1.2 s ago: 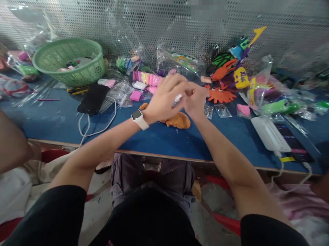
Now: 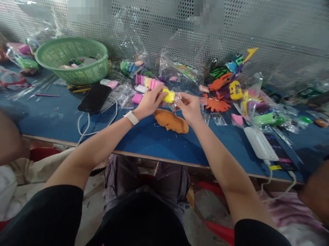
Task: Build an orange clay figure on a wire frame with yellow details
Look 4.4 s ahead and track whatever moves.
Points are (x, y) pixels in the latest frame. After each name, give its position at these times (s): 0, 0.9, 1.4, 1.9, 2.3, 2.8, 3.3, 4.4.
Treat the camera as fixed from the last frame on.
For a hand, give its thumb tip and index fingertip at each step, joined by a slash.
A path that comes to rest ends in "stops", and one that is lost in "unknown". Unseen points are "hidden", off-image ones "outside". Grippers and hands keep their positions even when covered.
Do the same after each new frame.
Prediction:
left hand: (168, 91)/(167, 95) (166, 97)/(167, 95) (166, 94)/(165, 97) (167, 92)/(168, 92) (164, 91)/(164, 91) (164, 92)/(164, 87) (163, 94)/(166, 87) (163, 94)/(168, 89)
right hand: (172, 100)/(169, 98) (172, 102)/(171, 98) (175, 100)/(169, 99) (167, 104)/(167, 95) (164, 108)/(167, 102) (165, 104)/(168, 99) (168, 103)/(167, 94) (170, 102)/(168, 93)

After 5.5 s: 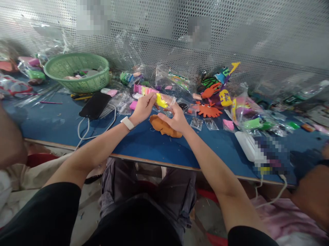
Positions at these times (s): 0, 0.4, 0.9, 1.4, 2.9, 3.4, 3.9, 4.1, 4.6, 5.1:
yellow clay: (161, 102) (161, 108) (163, 110) (159, 108) (160, 108) (147, 97) (149, 98) (152, 101) (154, 106) (154, 107)
small clear plastic bag: (168, 101) (167, 105) (167, 106) (163, 106) (161, 105) (150, 95) (153, 96) (156, 99) (159, 104) (159, 106)
left hand: (158, 94)/(157, 103) (158, 96)/(157, 106) (160, 98)/(155, 107) (155, 93)/(151, 101) (152, 93)/(149, 101) (140, 83)/(138, 93) (142, 83)/(141, 94) (146, 86)/(145, 95) (152, 90)/(149, 99) (155, 92)/(150, 100)
right hand: (157, 115)/(157, 98) (156, 115)/(157, 105) (158, 110)/(159, 108) (153, 117)/(156, 107) (157, 112)/(157, 109) (174, 101)/(173, 105) (174, 98)/(171, 98) (168, 102)/(164, 103) (162, 113)/(161, 112) (161, 115)/(160, 115)

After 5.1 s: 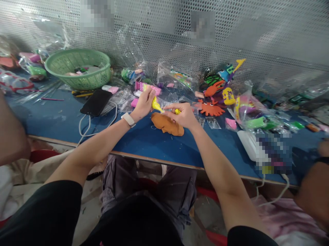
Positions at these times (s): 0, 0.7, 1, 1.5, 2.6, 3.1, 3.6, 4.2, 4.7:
yellow clay: (156, 105) (157, 104) (164, 100) (161, 102) (161, 105) (160, 106) (159, 107) stops
left hand: (157, 89)/(152, 98) (160, 97)/(156, 100) (161, 91)/(162, 97) (166, 98)/(164, 102) (164, 98)/(166, 101) (164, 98)/(167, 100) (164, 98)/(168, 100) (161, 94)/(166, 96) (160, 93)/(165, 93)
right hand: (162, 112)/(162, 112) (166, 107)/(161, 101) (172, 97)/(171, 101) (169, 99)/(169, 101) (167, 101)/(167, 97) (166, 103)/(167, 97) (164, 104)/(164, 99) (162, 108)/(161, 104) (160, 110)/(160, 103)

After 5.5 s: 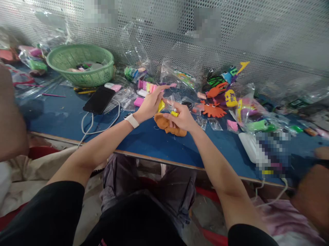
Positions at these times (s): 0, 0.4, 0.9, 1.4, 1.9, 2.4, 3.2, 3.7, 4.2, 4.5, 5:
yellow clay: (161, 105) (161, 106) (162, 107) (164, 97) (164, 99) (163, 102) (165, 103) (167, 106) (167, 102) (168, 102) (167, 107)
left hand: (163, 92)/(170, 89) (163, 91)/(169, 85) (163, 92)/(168, 83) (160, 85)/(162, 90) (165, 88)/(160, 97) (164, 90)/(161, 97) (164, 91)/(162, 96) (167, 90)/(161, 98) (165, 89)/(162, 95) (167, 91)/(163, 97) (166, 88)/(161, 96)
right hand: (161, 113)/(160, 101) (160, 114)/(161, 102) (159, 114)/(160, 104) (162, 112)/(164, 90) (162, 111)/(162, 95) (160, 111)/(161, 101) (159, 114)/(160, 98) (160, 113)/(163, 100) (160, 113)/(163, 95) (160, 113)/(164, 95) (161, 114)/(163, 104)

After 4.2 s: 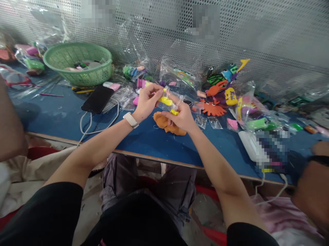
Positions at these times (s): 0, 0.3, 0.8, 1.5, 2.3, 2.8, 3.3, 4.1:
right hand: (159, 112)/(162, 94) (159, 112)/(163, 94) (160, 113)/(162, 103) (160, 113)/(161, 99) (158, 114)/(160, 101) (158, 115)/(160, 101) (158, 115)/(160, 102) (157, 114)/(163, 102)

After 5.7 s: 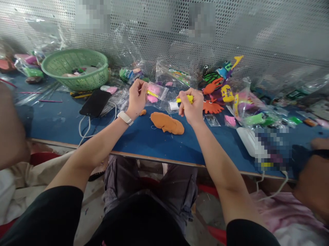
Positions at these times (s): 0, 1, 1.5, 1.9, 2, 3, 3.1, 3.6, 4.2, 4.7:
yellow clay: (187, 99) (174, 111) (172, 110) (172, 110) (172, 110) (170, 112) stops
small clear plastic bag: (157, 92) (159, 93) (163, 99) (164, 99) (164, 99) (166, 99) (166, 99) (166, 99) (166, 101) (165, 98)
left hand: (147, 82)/(144, 90) (149, 83)/(146, 90) (155, 88)/(151, 94) (157, 91)/(154, 97) (157, 90)/(154, 97) (161, 91)/(157, 96) stops
right hand: (180, 89)/(182, 100) (164, 101)/(163, 95) (160, 107)/(156, 99) (160, 107)/(156, 100) (160, 106)/(157, 100) (156, 112)/(156, 101) (156, 113)/(155, 102) (156, 112)/(158, 103) (156, 113)/(157, 105) (156, 113)/(159, 105)

